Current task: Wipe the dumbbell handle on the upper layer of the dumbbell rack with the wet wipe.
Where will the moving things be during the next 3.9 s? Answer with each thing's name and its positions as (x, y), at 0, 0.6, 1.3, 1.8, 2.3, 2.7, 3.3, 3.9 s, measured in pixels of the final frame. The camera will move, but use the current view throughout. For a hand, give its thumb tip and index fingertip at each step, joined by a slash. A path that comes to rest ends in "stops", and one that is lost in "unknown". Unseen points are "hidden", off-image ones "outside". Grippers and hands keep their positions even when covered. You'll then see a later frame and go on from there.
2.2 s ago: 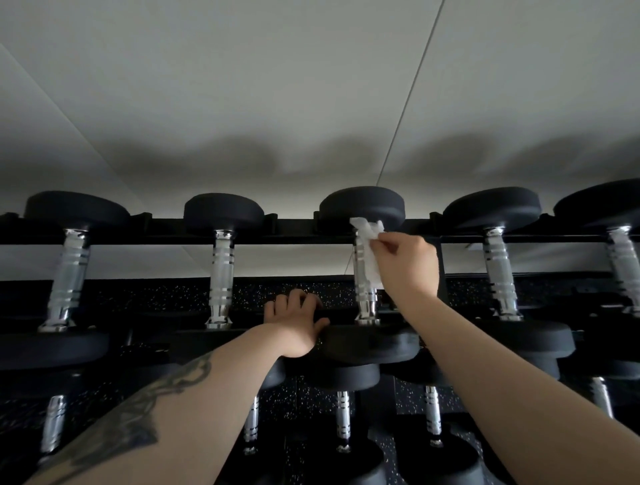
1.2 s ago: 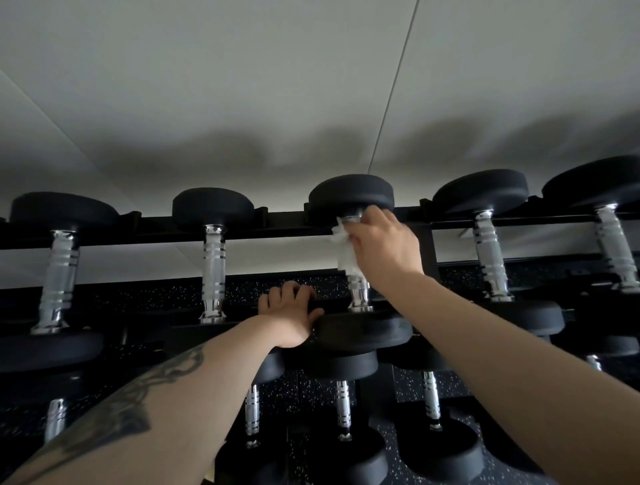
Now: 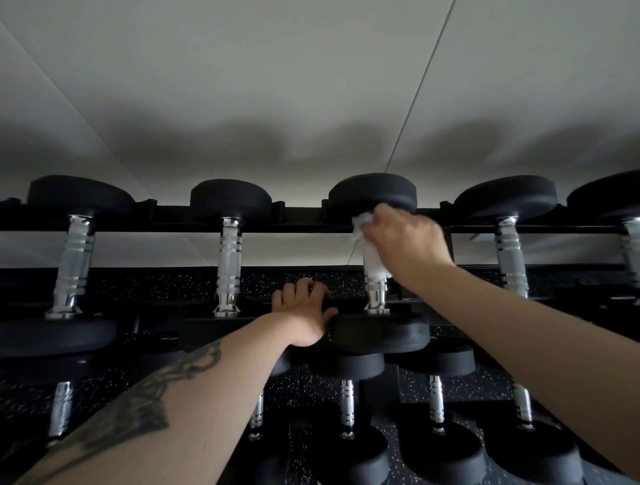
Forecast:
white wet wipe: (368, 245) (385, 244) (377, 246) (374, 258) (370, 272) (379, 240) (357, 240) (379, 269)
right hand: (386, 246)/(372, 238) (384, 231)/(366, 232) (383, 230)/(382, 226) (371, 237)/(365, 233) (374, 250)/(367, 246) (379, 221)/(362, 226) (371, 226)/(353, 228) (395, 248)/(381, 256)

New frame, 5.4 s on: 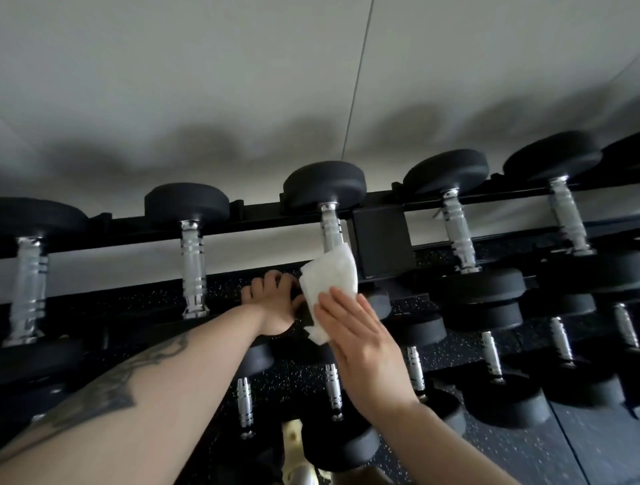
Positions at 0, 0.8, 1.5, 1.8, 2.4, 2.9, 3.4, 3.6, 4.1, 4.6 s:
white wet wipe: (329, 283) (417, 300) (555, 197) (462, 218) (449, 209) (459, 209) (468, 215) (457, 205) (446, 212) (447, 201)
left hand: (303, 293)/(294, 280) (300, 280)/(309, 273) (397, 226)/(374, 203) (395, 228)/(371, 207) (390, 221)/(372, 210) stops
right hand: (334, 330)/(318, 306) (433, 295)/(417, 304) (564, 199)/(543, 208) (464, 244)/(443, 223) (452, 208)/(449, 197) (489, 176)/(450, 188) (488, 185)/(460, 191) (454, 220)/(445, 196) (466, 191)/(445, 204) (455, 226)/(441, 211)

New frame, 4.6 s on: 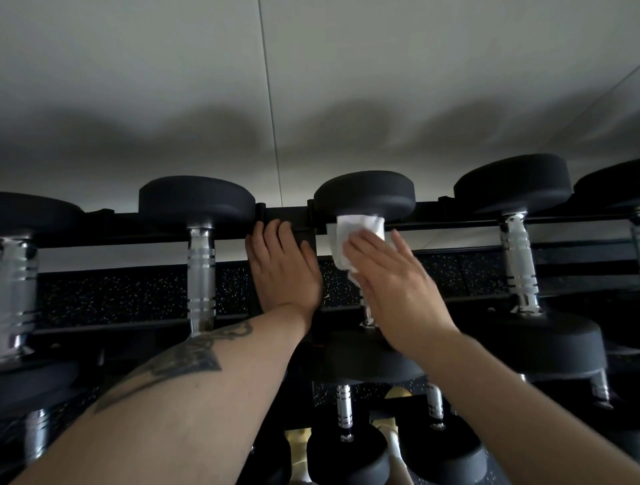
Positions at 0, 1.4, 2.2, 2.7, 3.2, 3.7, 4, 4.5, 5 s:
white wet wipe: (355, 236) (387, 277) (389, 313) (364, 328) (381, 329) (395, 307) (368, 234) (375, 274) (369, 265)
left hand: (299, 243)/(283, 229) (299, 244)/(284, 227) (300, 244)/(284, 228) (300, 244)/(285, 228) (301, 244)/(286, 229) (304, 247)/(291, 227) (317, 252)/(304, 225) stops
right hand: (360, 271)/(347, 248) (377, 255)/(367, 248) (398, 314)/(377, 303) (360, 329)/(343, 316) (394, 329)/(371, 320) (405, 299)/(389, 283) (357, 261)/(363, 223) (385, 240)/(366, 251) (379, 248)/(360, 242)

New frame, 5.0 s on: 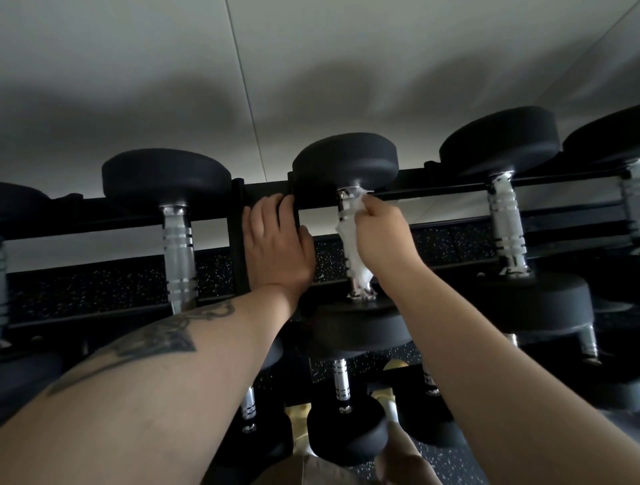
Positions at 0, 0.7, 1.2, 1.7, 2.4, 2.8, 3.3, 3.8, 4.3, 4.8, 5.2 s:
white wet wipe: (353, 235) (357, 200) (371, 244) (364, 267) (358, 286) (394, 294) (639, 250) (559, 225) (520, 190) (518, 223) (503, 217)
left hand: (298, 227)/(286, 199) (297, 226)/(285, 199) (297, 226)/(286, 199) (297, 227)/(287, 199) (298, 228)/(287, 201) (299, 230)/(286, 202) (488, 248)/(504, 220) (432, 244)/(424, 247) (435, 251)/(423, 248) (450, 262)/(426, 257) (447, 268)/(435, 240)
right hand: (363, 217)/(343, 212) (360, 239)/(340, 231) (368, 215)/(361, 201) (364, 255)/(348, 255) (353, 281)/(347, 274) (405, 286)/(397, 276) outside (572, 202)/(580, 187) (517, 235)/(522, 173) (551, 167)/(495, 185) (524, 169)/(484, 190)

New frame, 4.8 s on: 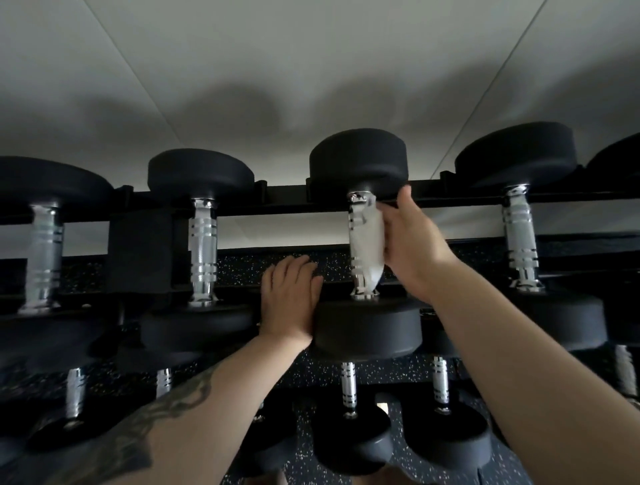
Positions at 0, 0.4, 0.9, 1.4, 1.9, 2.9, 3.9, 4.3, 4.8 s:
white wet wipe: (370, 243) (359, 236) (339, 219) (362, 277) (375, 285) (354, 285) (367, 246) (368, 248) (340, 228)
left hand: (319, 278)/(313, 271) (316, 284)/(315, 255) (318, 284)/(316, 256) (317, 283)/(316, 254) (318, 285)/(320, 281) (322, 276)/(324, 278) (322, 276)/(326, 275) stops
right hand: (394, 188)/(353, 204) (370, 189)/(348, 208) (342, 235)/(324, 210) (370, 261)/(359, 277) (377, 282)/(392, 314) (344, 287)/(360, 287) (372, 239)/(352, 242) (371, 234)/(368, 255) (357, 235)/(335, 216)

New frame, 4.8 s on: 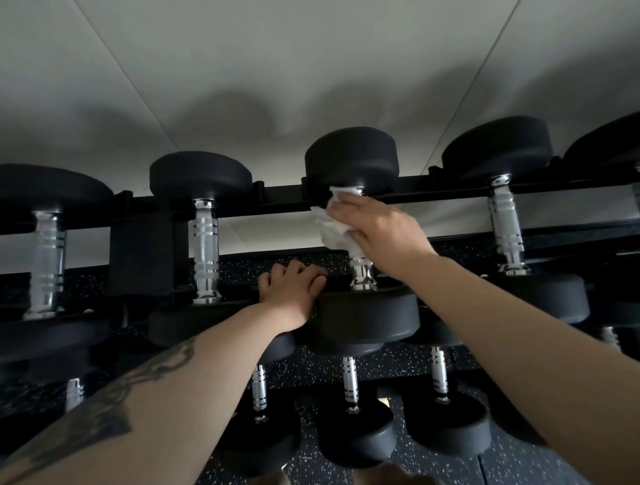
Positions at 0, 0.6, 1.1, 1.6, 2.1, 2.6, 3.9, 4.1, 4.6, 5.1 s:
white wet wipe: (337, 222) (354, 235) (355, 252) (365, 260) (362, 281) (346, 312) (565, 276) (500, 261) (528, 263) (518, 257)
left hand: (323, 271)/(328, 271) (322, 270)/(329, 270) (323, 271)/(328, 270) (322, 271)/(327, 270) (323, 274)/(328, 269) (326, 280)/(327, 269) (442, 243)/(431, 234) (441, 246)/(426, 235) (447, 264)/(434, 242) (448, 268)/(433, 244)
right hand: (353, 228)/(331, 211) (370, 232)/(353, 204) (368, 221)/(361, 216) (367, 248)/(366, 269) (373, 270)/(375, 270) (360, 290)/(338, 289) (603, 245)/(569, 234) (520, 266)/(505, 266) (524, 256)/(507, 266) (529, 261)/(510, 266)

